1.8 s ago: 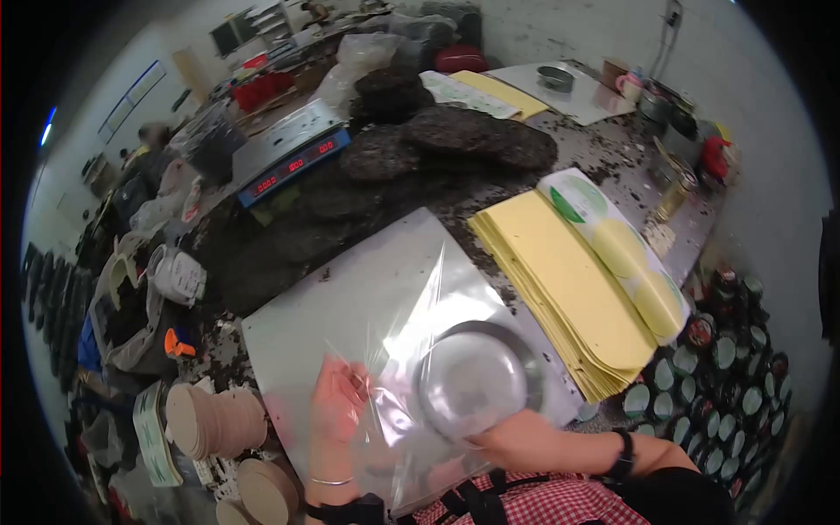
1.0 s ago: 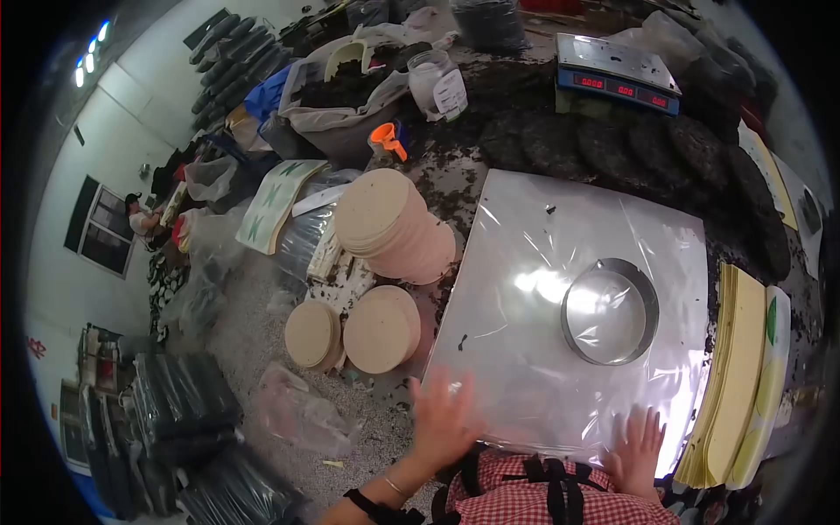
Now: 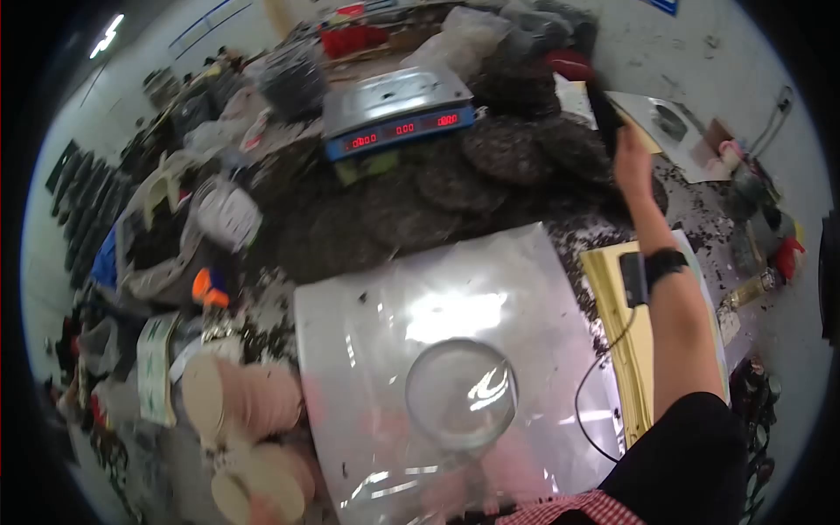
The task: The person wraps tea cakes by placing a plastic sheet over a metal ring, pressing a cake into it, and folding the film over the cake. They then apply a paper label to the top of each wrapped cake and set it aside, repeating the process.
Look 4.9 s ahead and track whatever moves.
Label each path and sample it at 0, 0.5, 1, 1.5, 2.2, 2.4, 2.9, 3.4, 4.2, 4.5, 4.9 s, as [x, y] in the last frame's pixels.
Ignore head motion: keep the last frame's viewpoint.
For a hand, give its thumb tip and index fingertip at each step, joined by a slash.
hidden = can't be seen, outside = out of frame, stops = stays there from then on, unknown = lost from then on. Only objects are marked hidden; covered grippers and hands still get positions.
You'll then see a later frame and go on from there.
clear plastic sheet: [459, 387] [459, 387] [459, 387] [459, 387] [459, 387] [459, 387] [459, 387] [459, 387] [445, 376] [446, 355] [437, 384]
dark round tea cake: [604, 115] [464, 375] [462, 387] [460, 398] hidden hidden hidden hidden hidden hidden hidden
dark round tea cake: [574, 147] [574, 147] [574, 147] [577, 143] [454, 397] [452, 384] [458, 381] [458, 381] [451, 399] stops
left hand: outside/[264, 500] [417, 454]/[388, 425] [447, 428]/[434, 358] [354, 396]/[348, 390] [476, 412]/[477, 367] [481, 400]/[479, 354] [489, 404]/[476, 353] [489, 411]/[474, 356] [459, 409]/[438, 385] [466, 356]/[449, 366] [413, 417]/[388, 385]
right hand: [615, 135]/[614, 121] [487, 444]/[467, 426] [475, 427]/[451, 361] [585, 172]/[581, 147] [500, 439]/[474, 431] [492, 437]/[478, 423] [482, 436]/[483, 426] [609, 480]/[606, 497] [480, 450]/[492, 438] [488, 340]/[480, 321] [443, 405]/[433, 376]

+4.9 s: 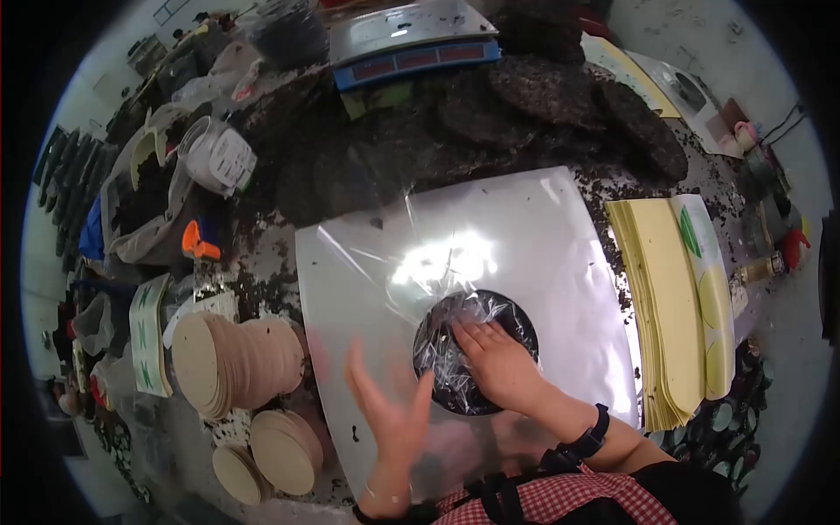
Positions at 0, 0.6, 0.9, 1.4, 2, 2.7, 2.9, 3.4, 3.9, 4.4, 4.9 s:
metal ring mold: [475, 353] [475, 353] [475, 353] [478, 356] [476, 355] [476, 355] [476, 355] [476, 355] [506, 389] [622, 411] [700, 417]
clear plastic sheet: [459, 335] [479, 352] [478, 351] [477, 353] [474, 351] [474, 351] [474, 351] [474, 351] [510, 396] hidden hidden
dark round tea cake: [475, 352] [475, 352] [475, 352] [478, 354] [475, 354] [475, 354] [475, 354] [475, 354] [508, 393] hidden hidden
round green and white label: [693, 231] [693, 231] [693, 231] [693, 231] [693, 231] [782, 269] [511, 356] [470, 364] [504, 401] hidden hidden
left hand: [439, 374]/[412, 337] [468, 363]/[478, 329] [483, 364]/[482, 315] [489, 359]/[500, 323] [506, 374]/[514, 332] [507, 372]/[501, 328] [503, 376]/[502, 340] [482, 410]/[483, 382] [473, 359]/[497, 325] [647, 517]/[663, 472] [558, 373]/[560, 380]
right hand: [468, 359]/[459, 326] [481, 365]/[479, 322] [482, 386]/[479, 339] [519, 344]/[528, 308] [665, 251]/[673, 234] [792, 285]/[782, 275] [534, 411]/[534, 362] [456, 383]/[444, 334] [493, 429]/[475, 398] [606, 478]/[584, 494] [671, 474]/[677, 461]

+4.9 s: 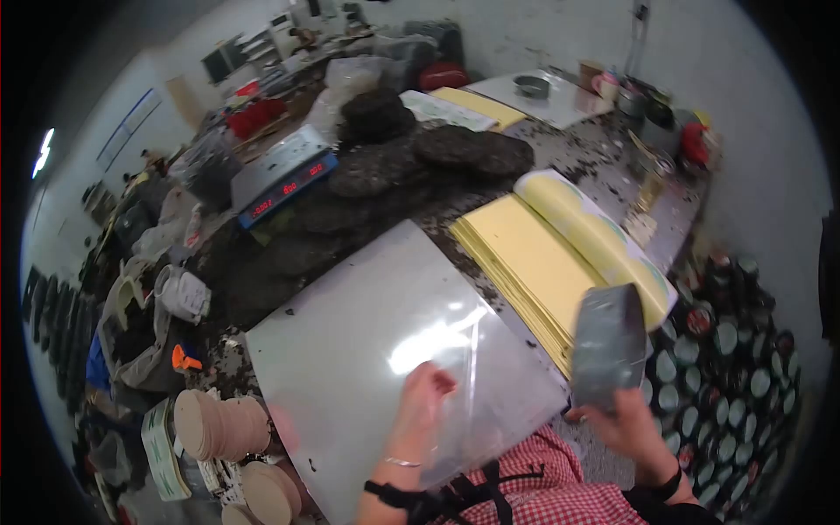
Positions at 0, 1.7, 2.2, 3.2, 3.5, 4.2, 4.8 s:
metal ring mold: [609, 348] [376, 364] stops
clear plastic sheet: [466, 387] [382, 356] stops
dark round tea cake: [374, 168] hidden [373, 351] [383, 357] [383, 357] hidden hidden
dark round tea cake: hidden hidden [359, 172] [359, 172] [348, 179] [365, 345] [374, 350]

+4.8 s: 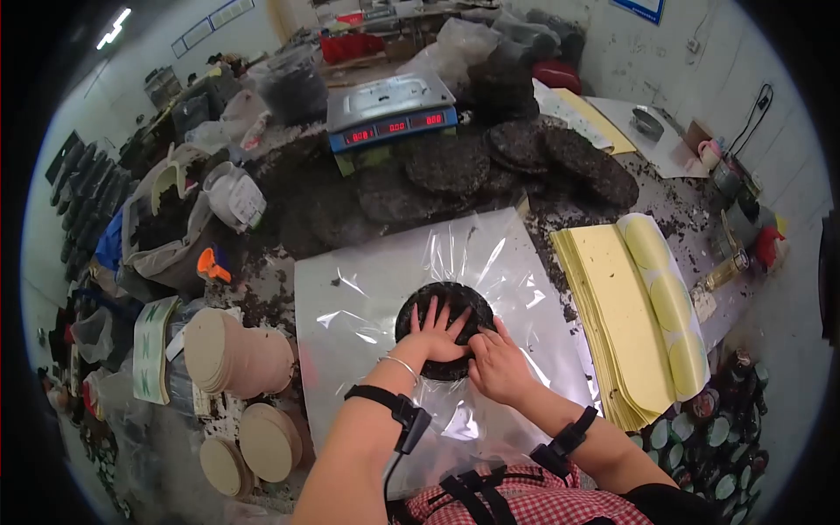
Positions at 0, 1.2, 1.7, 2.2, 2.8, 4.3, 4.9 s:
clear plastic sheet: [446, 335] [444, 342] [442, 333] [431, 349] [451, 369] stops
dark round tea cake: [445, 331] [448, 365] stops
round green and white label: hidden hidden hidden hidden hidden [697, 357] [758, 373]
curled label backing sheet: [665, 304] [665, 304] [665, 304] [665, 304] [665, 304] [686, 307] [661, 302]
left hand: [477, 351]/[466, 309] [456, 406]/[428, 382] [453, 342]/[439, 344] [412, 369]/[389, 336] [439, 369]/[445, 350] [449, 375]/[450, 335] [453, 375]/[453, 336]
right hand: [473, 365]/[476, 349] [453, 408]/[456, 386] [485, 338]/[482, 303] [445, 368]/[439, 340] [456, 377]/[453, 357] [675, 384]/[682, 371] [758, 380]/[750, 375]

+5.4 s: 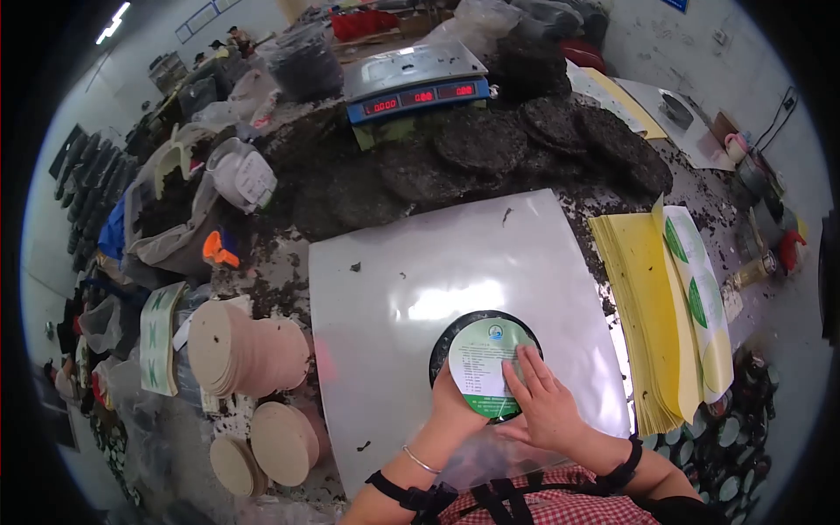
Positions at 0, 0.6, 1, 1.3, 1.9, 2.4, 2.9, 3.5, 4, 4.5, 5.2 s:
metal ring mold: [486, 367] [486, 367] [474, 389] [588, 449] hidden hidden [483, 372] [453, 353] stops
clear plastic sheet: [486, 366] [486, 366] [473, 390] [494, 392] hidden hidden hidden hidden hidden hidden hidden
clear plastic sheet: hidden hidden hidden hidden hidden hidden [489, 329] [459, 352] stops
dark round tea cake: [486, 366] [486, 366] [472, 390] [494, 393] hidden hidden hidden hidden hidden hidden hidden
dark round tea cake: [480, 140] [480, 140] [480, 140] [480, 140] [480, 140] [480, 140] [480, 140] [480, 140] [480, 140] [490, 161] [503, 195]
round green and white label: [493, 367] [474, 368] [468, 396] [489, 400] hidden hidden hidden hidden hidden hidden hidden
left hand: [511, 383]/[502, 353] [472, 418]/[454, 390] [431, 338]/[444, 333] [584, 431]/[580, 372] [675, 431]/[682, 384] [624, 420]/[612, 391] [528, 329]/[520, 331] [436, 452]/[417, 435] [307, 448]/[265, 436] unknown
right hand: [499, 422]/[508, 364] [458, 380]/[448, 339] [447, 447]/[424, 419] [503, 443]/[484, 414] [600, 450]/[609, 412] [692, 434]/[692, 407] [473, 424]/[472, 415] [559, 420]/[560, 395] [593, 292]/[591, 284] unknown

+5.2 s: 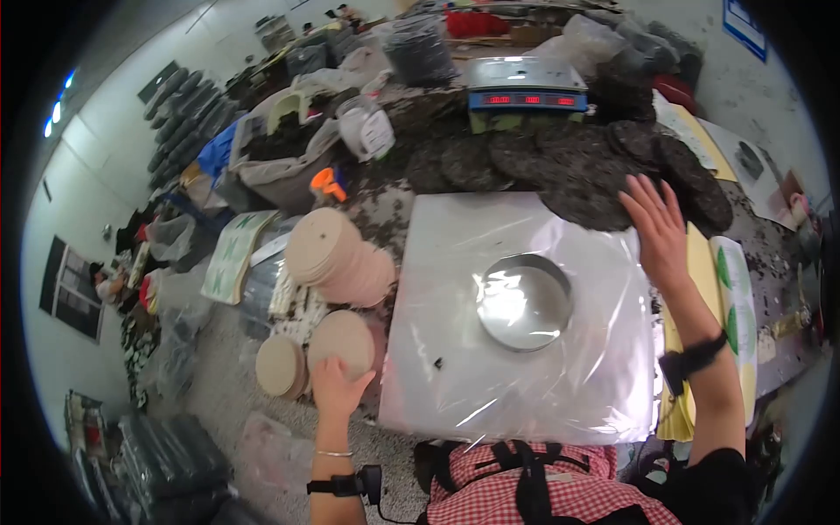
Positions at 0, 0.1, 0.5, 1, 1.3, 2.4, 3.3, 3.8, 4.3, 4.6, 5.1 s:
clear plastic sheet: [524, 322] [524, 322] [524, 322] [524, 322] [524, 322] [524, 322] [524, 322] [524, 322] [522, 275] [522, 289] [530, 336]
dark round tea cake: [591, 192] [599, 210] [602, 230] [524, 313] [526, 314] hidden hidden hidden hidden hidden hidden
dark round tea cake: hidden [572, 144] [572, 144] [572, 144] [572, 144] [529, 293] stops
round cardboard disc: [341, 348] [340, 348] [528, 298] hidden hidden hidden hidden hidden hidden hidden hidden
left hand: [366, 376]/[339, 369] [350, 369]/[332, 360] [533, 335]/[535, 310] [521, 342]/[515, 270] [517, 320]/[512, 265] [499, 279]/[500, 250] [552, 332]/[548, 281] [550, 430]/[555, 403] [542, 297]/[524, 281] [532, 327]/[526, 306] [523, 301]/[533, 285]
right hand: [644, 217]/[627, 191] [653, 238]/[638, 212] [651, 279]/[643, 250] [534, 336]/[525, 270] [531, 312]/[534, 260] [556, 343]/[530, 319] [594, 334]/[609, 301] [567, 400]/[591, 347] [545, 310]/[547, 284] [521, 301]/[521, 276] [534, 320]/[537, 305]

